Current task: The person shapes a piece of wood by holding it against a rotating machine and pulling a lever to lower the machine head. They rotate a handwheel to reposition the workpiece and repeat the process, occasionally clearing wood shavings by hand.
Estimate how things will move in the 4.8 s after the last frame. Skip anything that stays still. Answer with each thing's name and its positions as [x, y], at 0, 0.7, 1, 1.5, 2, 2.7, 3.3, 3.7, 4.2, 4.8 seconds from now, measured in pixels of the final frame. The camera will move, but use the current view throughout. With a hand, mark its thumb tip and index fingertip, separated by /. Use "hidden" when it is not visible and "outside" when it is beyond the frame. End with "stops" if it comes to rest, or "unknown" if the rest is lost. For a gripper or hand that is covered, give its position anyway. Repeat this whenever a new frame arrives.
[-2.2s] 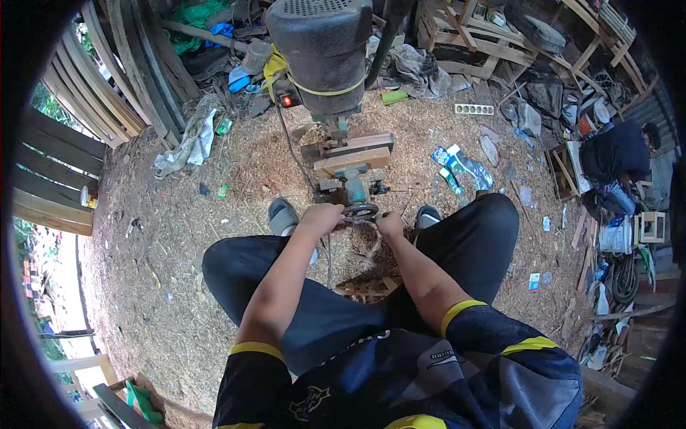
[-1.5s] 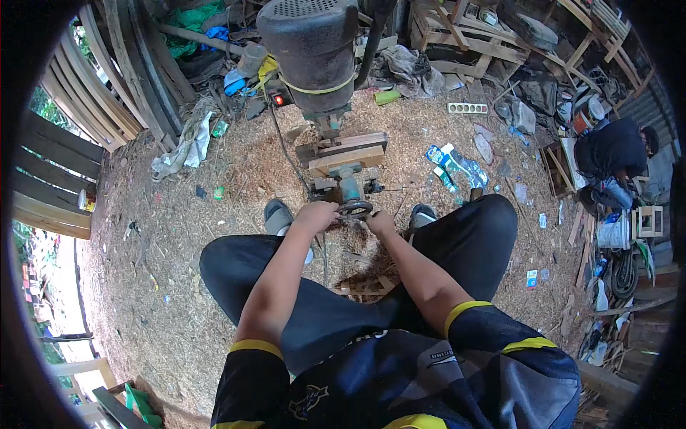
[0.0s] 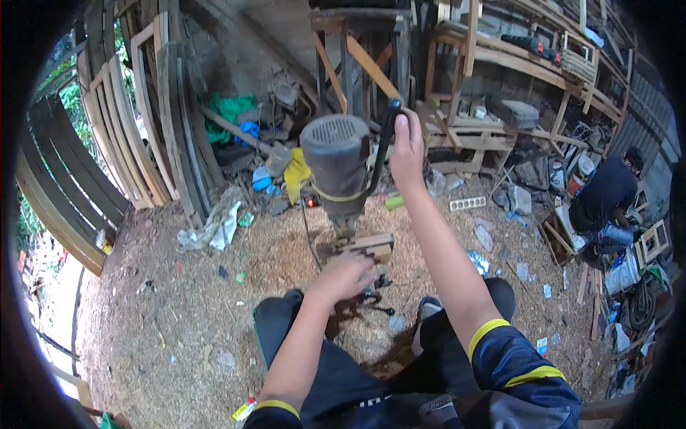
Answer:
green feed lever with black grip: [384, 145] [394, 218] [401, 225] [404, 218] [401, 227] [400, 267] [393, 266] [386, 259] [382, 249] [398, 212]
left hand: [374, 276]/[366, 271] [356, 263]/[359, 256] [336, 277]/[334, 272] [349, 311]/[351, 296] [337, 312]/[341, 311] [343, 311]/[347, 309] [342, 307]/[347, 302] [345, 307]/[346, 308] [346, 310]/[343, 306] [362, 310]/[357, 303]
right hand: [404, 116]/[396, 113] [421, 222]/[406, 243] [378, 213]/[377, 225] [383, 230]/[396, 235] [383, 236]/[395, 244] [389, 288]/[395, 285] [387, 284]/[391, 292] [384, 287]/[390, 292] [385, 285]/[390, 287] [412, 232]/[407, 207]

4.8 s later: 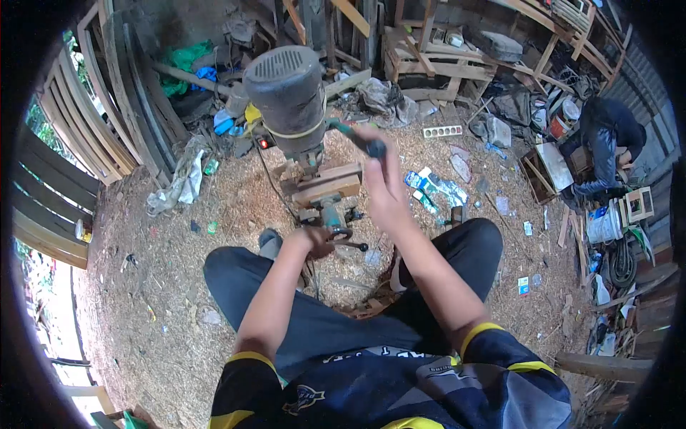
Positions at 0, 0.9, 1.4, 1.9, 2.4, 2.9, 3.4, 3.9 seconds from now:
green feed lever with black grip: [357, 137] [331, 62] [331, 62] [331, 62] [331, 62] [331, 62] [331, 62] [333, 51]
left hand: [332, 248]/[327, 240] [324, 257]/[323, 228] [318, 255]/[323, 228] [317, 255]/[324, 228] [317, 255]/[326, 225] [317, 247]/[326, 225] [322, 216]/[329, 200] [325, 217]/[331, 200]
right hand: [371, 160]/[364, 131] [356, 229]/[357, 241] [357, 238]/[360, 247] [364, 256]/[365, 250] [368, 255]/[368, 250] [367, 234]/[373, 238] [356, 79]/[348, 81] outside/[321, 8]

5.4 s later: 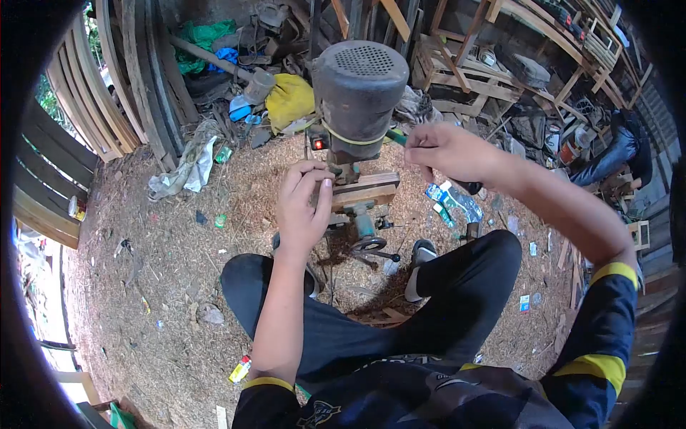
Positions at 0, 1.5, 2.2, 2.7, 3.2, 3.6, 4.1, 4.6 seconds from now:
green feed lever with black grip: [431, 161] [399, 189] [386, 186] [388, 182] [418, 191] [436, 103] [416, 78] [416, 78]
left hand: [326, 182]/[328, 178] [293, 162]/[301, 160] [335, 190]/[343, 189] [334, 182]/[351, 174] [329, 191]/[332, 168] [337, 193]/[336, 175] [382, 270]/[366, 233] [367, 272]/[352, 239]
right hand: [408, 157]/[411, 159] [403, 216]/[410, 224] [391, 221]/[392, 226] [394, 219]/[391, 230] [421, 206]/[416, 201] [456, 94]/[421, 103] [403, 162]/[402, 164] [385, 243]/[388, 250]

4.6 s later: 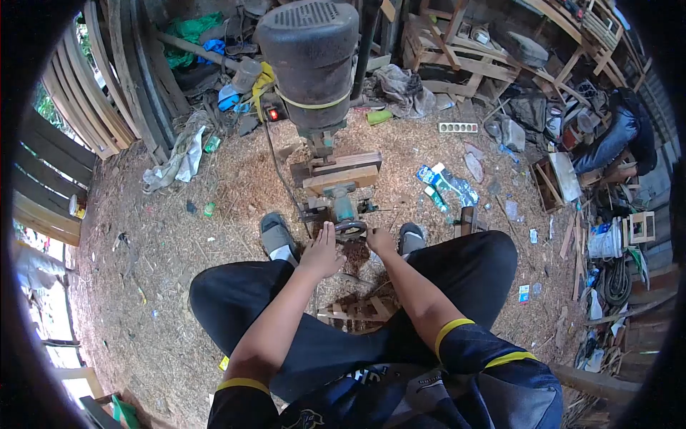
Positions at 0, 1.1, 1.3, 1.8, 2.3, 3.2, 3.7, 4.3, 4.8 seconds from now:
green feed lever with black grip: [364, 48] [364, 48] [364, 48] [364, 48] [364, 48] [364, 48] [364, 48] [364, 48] [385, 3]
right hand: [368, 228]/[373, 235] [371, 235]/[378, 242] [368, 233]/[378, 240] [369, 234]/[378, 243] [370, 235]/[377, 243] [370, 234]/[377, 242] [382, 207]/[385, 210] outside/[385, 1] outside

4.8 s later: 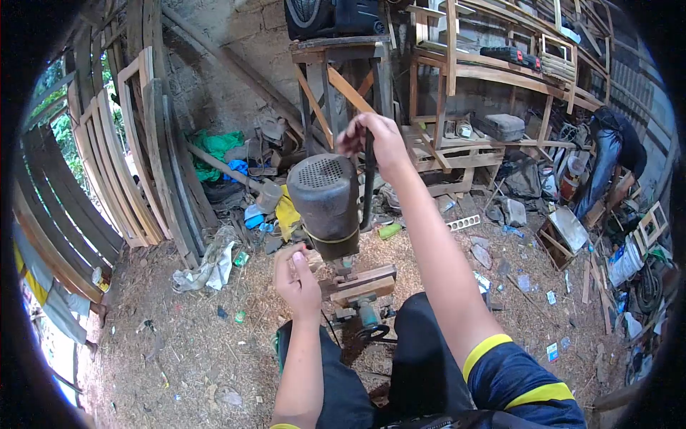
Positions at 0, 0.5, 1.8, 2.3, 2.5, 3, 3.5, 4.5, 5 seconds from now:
green feed lever with black grip: [369, 172] [377, 199] [395, 244] [385, 260] [384, 259] [387, 278] [380, 274] [381, 278] [379, 279]
left hand: [301, 255]/[304, 247] [310, 252]/[282, 233] [286, 263]/[286, 252] [327, 302]/[330, 294] [333, 310]/[333, 306] [332, 323]/[334, 314] [349, 327]/[355, 308] [344, 333]/[340, 319] [356, 324]/[352, 311]
right hand: [363, 118]/[355, 135] [373, 169]/[383, 190] [379, 259]/[397, 259] [377, 273]/[389, 272] [377, 271]/[389, 272] [387, 295]/[392, 287] [381, 295]/[395, 289] [388, 312]/[391, 314] [385, 314]/[389, 313]

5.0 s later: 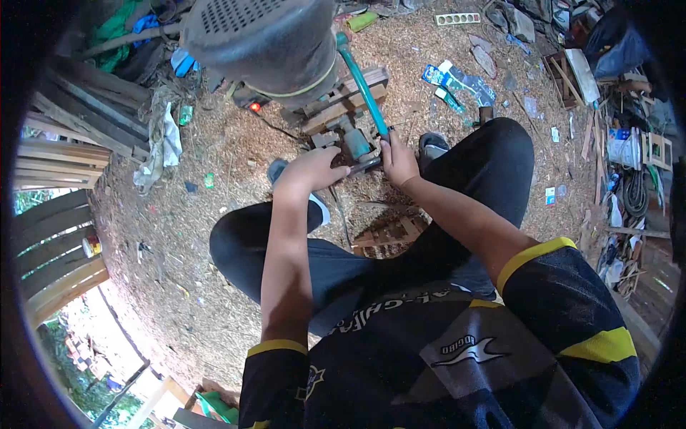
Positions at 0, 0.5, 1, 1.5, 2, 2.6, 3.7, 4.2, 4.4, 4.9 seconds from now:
green feed lever with black grip: [366, 92] [363, 91] [375, 98] outside outside outside outside outside outside outside
round metal handwheel: [363, 166] [361, 165] [365, 164] [368, 166] [368, 168] [367, 168] [370, 167] [374, 176] stops
left hand: [348, 172]/[336, 149] [350, 185]/[338, 167] [347, 195]/[340, 185] [338, 188]/[337, 184] [336, 194]/[337, 189] [337, 191]/[340, 166] [347, 193]/[345, 163] [356, 192]/[352, 159] [361, 185]/[360, 157] [370, 172]/[381, 144]
right hand: [382, 142]/[387, 140] [383, 143]/[388, 141] [390, 146]/[397, 114] outside [379, 85]/[379, 78] [389, 170]/[397, 165] [389, 169]/[393, 159] [391, 40]/[387, 36] unknown

